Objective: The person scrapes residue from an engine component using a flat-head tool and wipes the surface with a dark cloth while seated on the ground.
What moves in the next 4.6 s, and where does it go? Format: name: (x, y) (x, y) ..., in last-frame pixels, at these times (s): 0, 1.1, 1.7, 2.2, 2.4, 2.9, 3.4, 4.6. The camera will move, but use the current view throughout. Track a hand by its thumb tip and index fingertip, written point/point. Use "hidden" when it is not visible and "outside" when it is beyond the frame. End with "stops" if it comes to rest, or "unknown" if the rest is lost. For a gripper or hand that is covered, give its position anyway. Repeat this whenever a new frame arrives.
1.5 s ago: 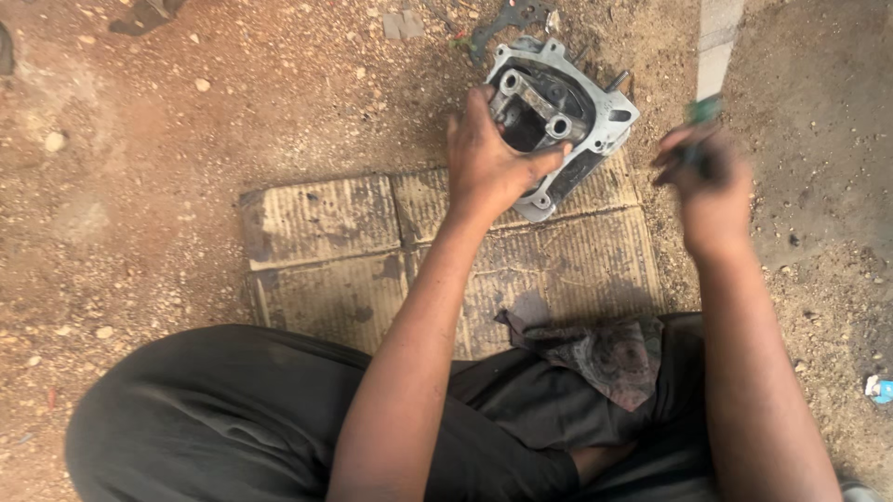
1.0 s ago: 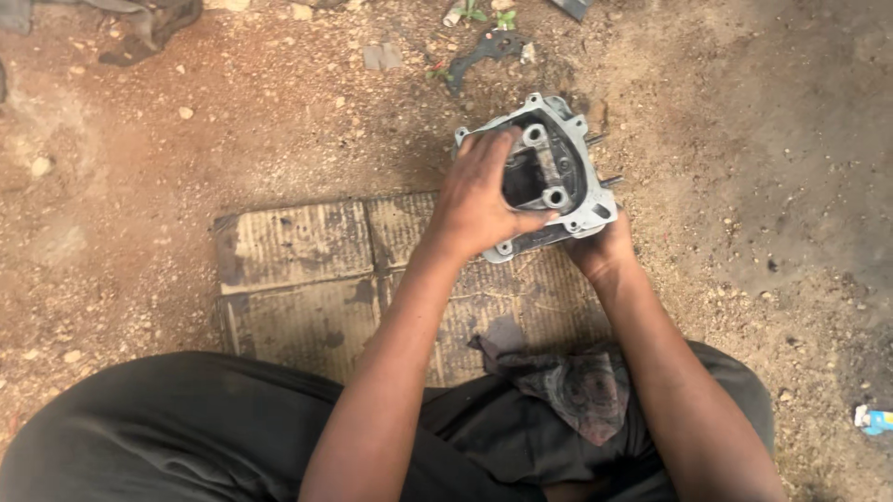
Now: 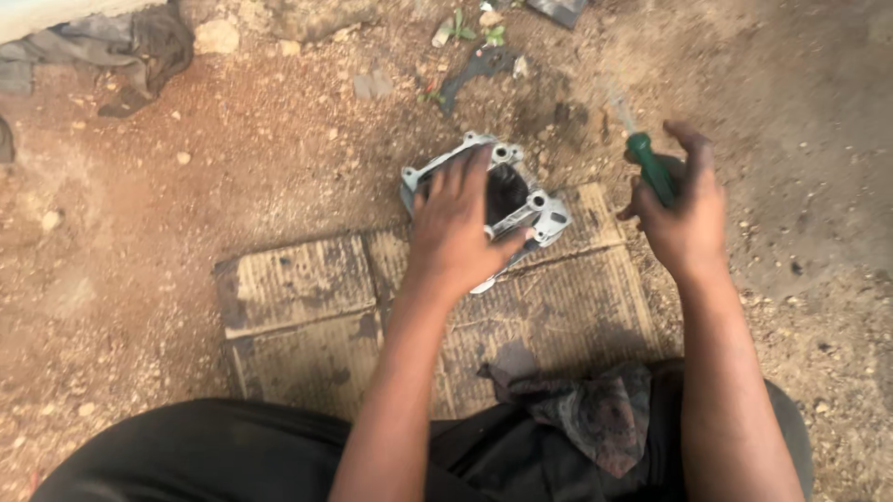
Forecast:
green-handled flat screwdriver: (639, 145) (534, 253) (510, 257) (535, 266) (505, 231) (523, 263) (520, 233) (606, 270)
left hand: (531, 229)/(483, 136) (464, 175)/(449, 158) (458, 189)/(454, 168) (461, 189)/(460, 172) (456, 167)/(448, 147) (459, 183)/(456, 162) stops
right hand: (642, 180)/(666, 131) (545, 278)/(543, 253) (520, 296)/(514, 255) (540, 299)/(539, 270) (509, 261)/(510, 224) (529, 296)/(517, 245) (529, 282)/(523, 244) (634, 282)/(597, 263)

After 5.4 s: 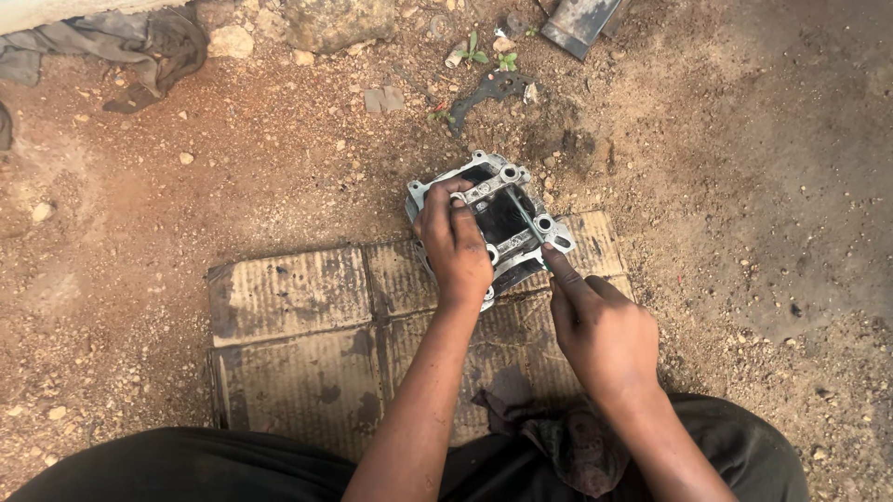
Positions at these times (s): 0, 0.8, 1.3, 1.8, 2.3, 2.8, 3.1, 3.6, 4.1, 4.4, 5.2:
green-handled flat screwdriver: (543, 248) (541, 267) (539, 253) (538, 251) (535, 254) (540, 253) (547, 267) (553, 281) (547, 279) (543, 284) (558, 305)
left hand: (460, 211)/(468, 189) (460, 207)/(464, 191) (461, 207)/(464, 192) (484, 202)/(470, 184) (508, 194)/(489, 208) (509, 190)/(487, 207) (508, 191)/(485, 208) (503, 192)/(479, 211) (500, 195)/(477, 201) (503, 193)/(474, 190) (516, 201)/(492, 192)
right hand: (556, 289)/(550, 250) (540, 294)/(569, 244) (541, 296)/(542, 255) (538, 290)/(542, 254) (536, 295)/(541, 258) (531, 292)/(546, 253) (521, 302)/(563, 237) (517, 319)/(584, 239) (533, 309)/(608, 227) (551, 310)/(632, 238) (487, 301)/(554, 213)

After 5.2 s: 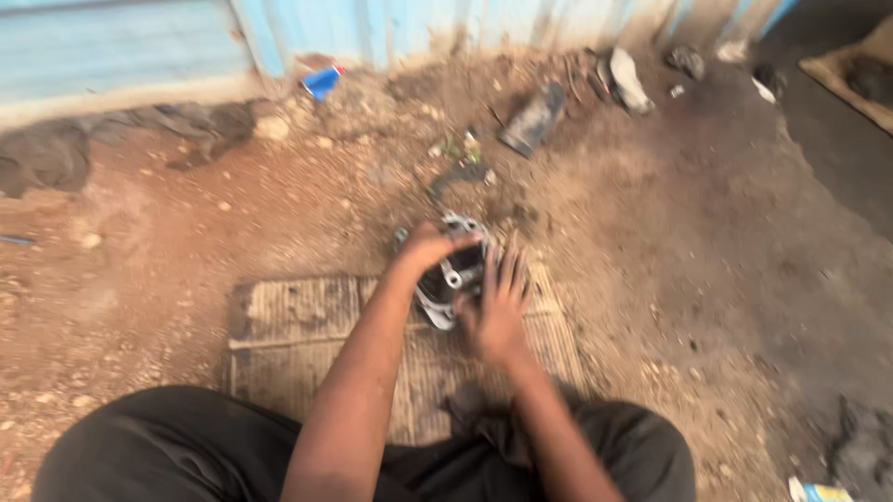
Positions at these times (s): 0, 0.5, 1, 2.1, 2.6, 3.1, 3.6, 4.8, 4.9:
green-handled flat screwdriver: (510, 317) (518, 333) (557, 296) (483, 281) (468, 276) (487, 272) (490, 282) (548, 266) (505, 262)
left hand: (479, 240)/(464, 239) (452, 209)/(450, 238) (444, 216)/(444, 223) (423, 222)/(435, 224) (426, 225)/(440, 223) (429, 228)/(441, 222) (432, 227)/(444, 224) (423, 228)/(440, 224) (422, 228)/(440, 223)
right hand: (452, 296)/(498, 232) (518, 328)/(531, 339) (555, 306)/(562, 309) (489, 297)/(488, 276) (473, 309)/(474, 283) (487, 303)/(491, 269) (489, 295)/(494, 271) (535, 272)/(546, 254) (509, 277)/(512, 256)

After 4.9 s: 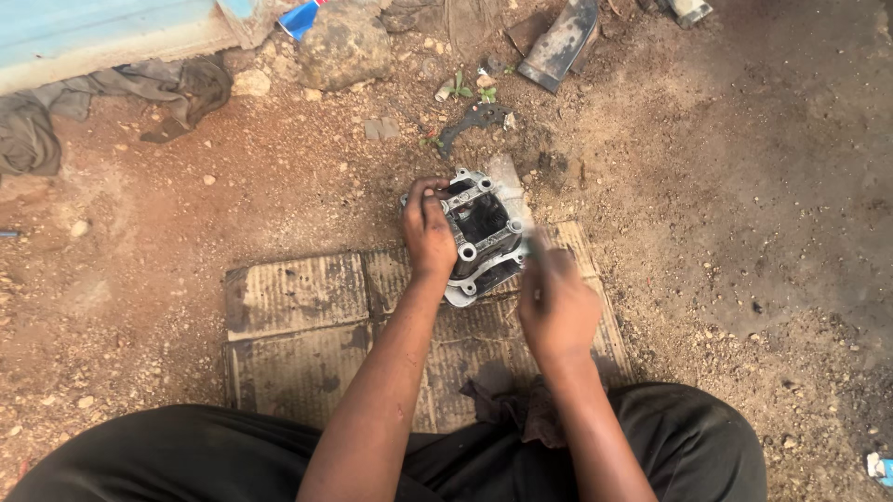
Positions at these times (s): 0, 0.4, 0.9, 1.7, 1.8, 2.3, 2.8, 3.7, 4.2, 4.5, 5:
green-handled flat screwdriver: (530, 237) (526, 271) (514, 260) (478, 262) (484, 265) (496, 262) (487, 260) (480, 250) (495, 254) (483, 250) (500, 262)
left hand: (428, 194)/(449, 186) (432, 203)/(451, 187) (436, 208)/(455, 192) (434, 214)/(454, 184) (434, 213)/(454, 186) (436, 214)/(456, 188) (436, 211)/(455, 190) (434, 211)/(448, 200) (439, 215)/(452, 200) stops
right hand: (536, 256)/(539, 230) (531, 283)/(536, 257) (517, 277)/(518, 250) (481, 299)/(493, 265) (488, 292)/(500, 265) (494, 276)/(505, 254) (490, 289)/(499, 258) (485, 296)/(491, 249) (499, 269)/(495, 248) (492, 282)/(493, 249) (504, 288)/(508, 247)

